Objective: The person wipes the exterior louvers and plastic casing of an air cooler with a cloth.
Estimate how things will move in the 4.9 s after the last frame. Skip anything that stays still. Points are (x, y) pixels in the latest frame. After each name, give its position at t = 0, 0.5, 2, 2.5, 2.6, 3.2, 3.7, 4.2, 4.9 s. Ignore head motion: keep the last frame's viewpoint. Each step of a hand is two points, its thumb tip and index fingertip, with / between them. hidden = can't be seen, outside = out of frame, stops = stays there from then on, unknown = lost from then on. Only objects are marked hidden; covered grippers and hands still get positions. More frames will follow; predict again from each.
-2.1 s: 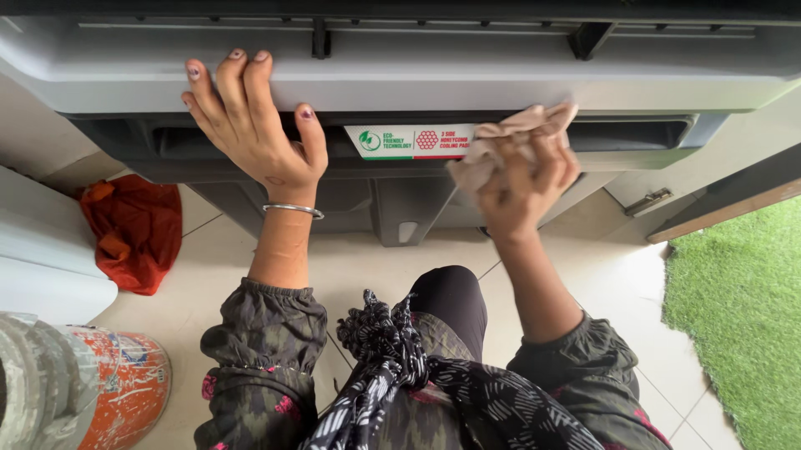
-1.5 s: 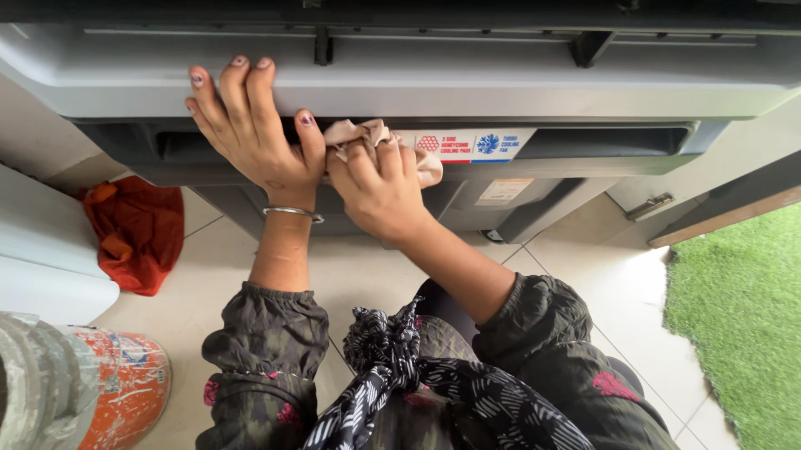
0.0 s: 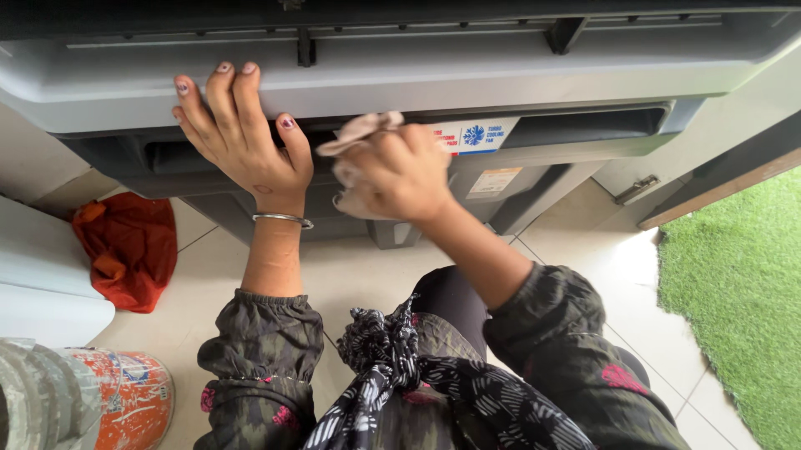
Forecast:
pale pink cloth: (369, 156) (529, 147) (86, 160) (165, 184) (177, 182) (193, 179) (278, 175) (282, 167) (189, 176)
left hand: (278, 116)/(249, 71) (289, 119)/(251, 75) (139, 151)/(56, 152) (187, 190)/(111, 204) (203, 196)/(127, 194) (237, 188)/(181, 169) (297, 186)/(295, 163) (303, 176)/(303, 149) (221, 203)/(174, 160)
right hand: (362, 178)/(352, 151) (548, 142)/(556, 123) (454, 99)/(482, 63) (457, 95)/(485, 59) (456, 95)/(484, 60) (456, 100)/(485, 63) (344, 115)/(402, 65) (355, 107)/(384, 63) (348, 105)/(382, 67)

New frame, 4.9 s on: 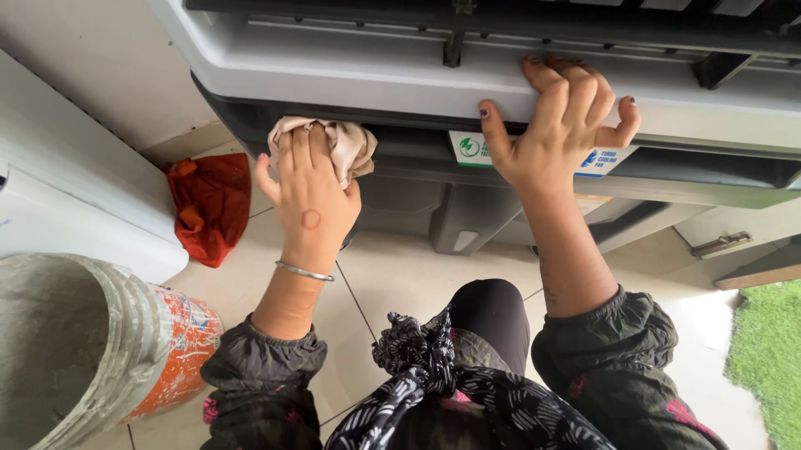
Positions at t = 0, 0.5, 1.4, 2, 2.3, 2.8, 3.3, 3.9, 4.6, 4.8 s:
pale pink cloth: (325, 145) (344, 152) (364, 162) (395, 165) (431, 194) (403, 157) (369, 151) (427, 162) (357, 154) (326, 148)
left hand: (344, 175)/(319, 128) (379, 172)/(353, 135) (414, 187)/(383, 142) (446, 163)/(423, 154) (454, 180)/(431, 172) (421, 172)/(399, 159) (406, 160)/(352, 136) (449, 172)/(445, 161) (388, 178)/(375, 141) (344, 168)/(334, 134)

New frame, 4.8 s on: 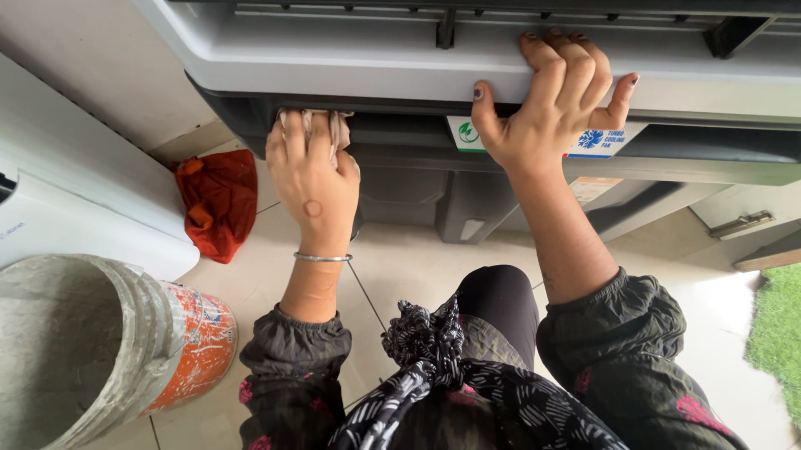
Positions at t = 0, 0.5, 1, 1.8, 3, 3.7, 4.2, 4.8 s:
pale pink cloth: (315, 130) (414, 135) (361, 159) (467, 190) (507, 215) (721, 65) (496, 61) (796, 104)
left hand: (334, 151)/(322, 115) (445, 163)/(437, 129) (377, 163)/(373, 157) (480, 195)/(434, 172) (517, 224)/(500, 188) (507, 124)/(477, 80) (486, 120)/(450, 80) (494, 127)/(454, 82)
right hand: (488, 82)/(531, 45) (492, 80)/(534, 46) (487, 80)/(531, 42) (492, 83)/(534, 46) (491, 95)/(535, 37) (697, 103)/(784, 63) (484, 104)/(487, 47) (730, 123)/(748, 116)

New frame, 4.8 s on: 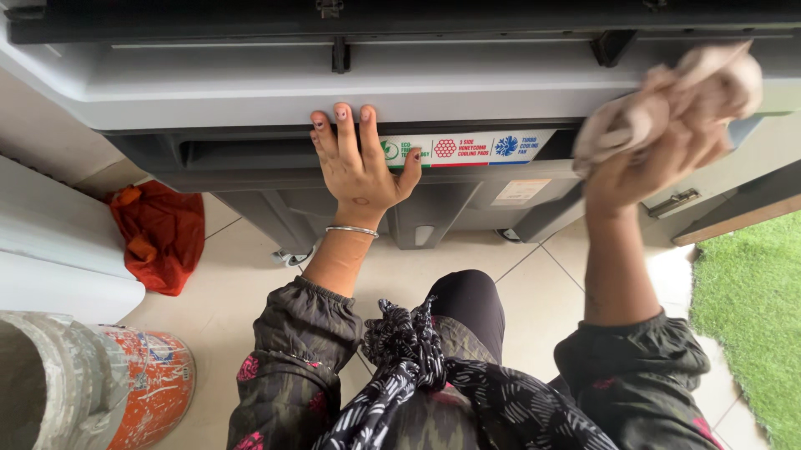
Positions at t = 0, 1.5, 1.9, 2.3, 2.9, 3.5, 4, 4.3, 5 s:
pale pink cloth: (670, 106) (664, 147) (600, 144) (701, 135) (650, 138) (473, 156) (434, 164) (343, 155) (242, 146)
left hand: (413, 146)/(363, 108) (408, 160)/(366, 109) (411, 150)/(367, 110) (411, 149)/(361, 111) (403, 150)/(345, 110) (391, 165)/(367, 119) (383, 172)/(383, 126) (286, 171)/(277, 132) (183, 189)/(167, 151)
right hand: (620, 126)/(635, 119) (630, 157)/(658, 123) (566, 160)/(577, 118) (673, 137)/(690, 105) (618, 140)/(637, 107) (439, 168)/(469, 145) (382, 161)/(406, 155) (293, 166)/(307, 142) (219, 178)/(209, 145)

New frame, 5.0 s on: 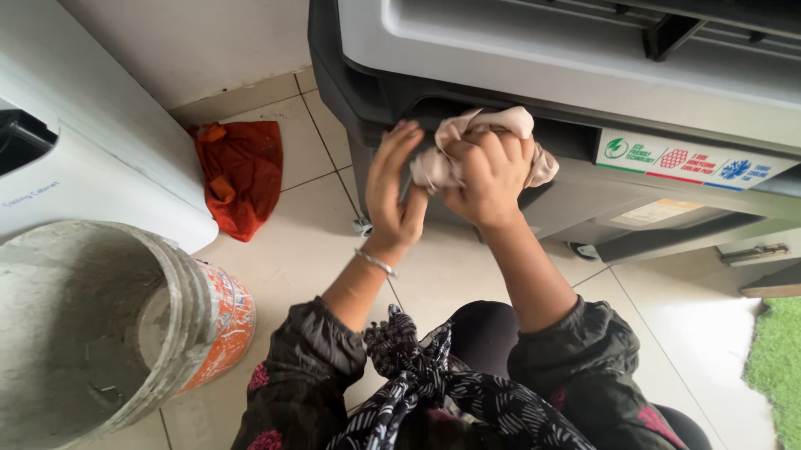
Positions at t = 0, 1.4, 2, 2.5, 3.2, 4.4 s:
pale pink cloth: (483, 144) (332, 114) (324, 66) (354, 167) (386, 174) (378, 175)
left hand: (419, 177)/(415, 136) (341, 132)/(311, 93) (352, 82)/(325, 33) (354, 160)/(326, 147) (422, 166)/(383, 166) (419, 177)/(380, 173)
right hand: (440, 170)/(454, 137) (425, 152)/(450, 105) (416, 153)/(447, 103) (416, 157)/(443, 109) (413, 167)/(438, 110) (428, 161)/(452, 111)

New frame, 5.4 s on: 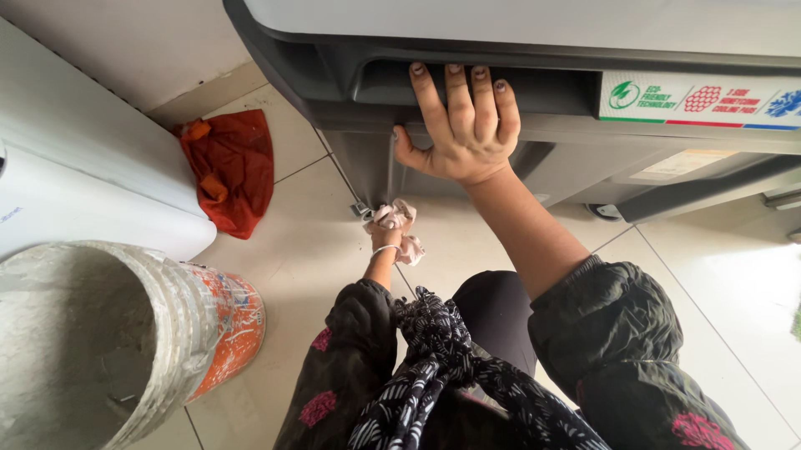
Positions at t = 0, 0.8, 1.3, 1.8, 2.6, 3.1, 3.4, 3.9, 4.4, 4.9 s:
pale pink cloth: (396, 228) (534, 176) (508, 155) (513, 151) (475, 186) (555, 159) (618, 171) (342, 160) (619, 172) (735, 182)
left hand: (399, 220)/(370, 214) (512, 213)/(499, 172) (494, 164)/(473, 134) (437, 186)/(421, 158) (415, 196)/(404, 164) (480, 181)/(456, 151) (478, 185)/(458, 148) (476, 175)/(457, 150) (468, 183)/(460, 143) (472, 183)/(468, 144)
right hand: (406, 125)/(420, 62) (491, 208)/(527, 192) (498, 176)/(496, 162) (495, 165)/(493, 154) (471, 203)/(468, 197) (561, 175)/(555, 166) (595, 185)/(628, 163) (383, 168)/(358, 153) (622, 162)/(615, 143) (634, 174)/(644, 158)

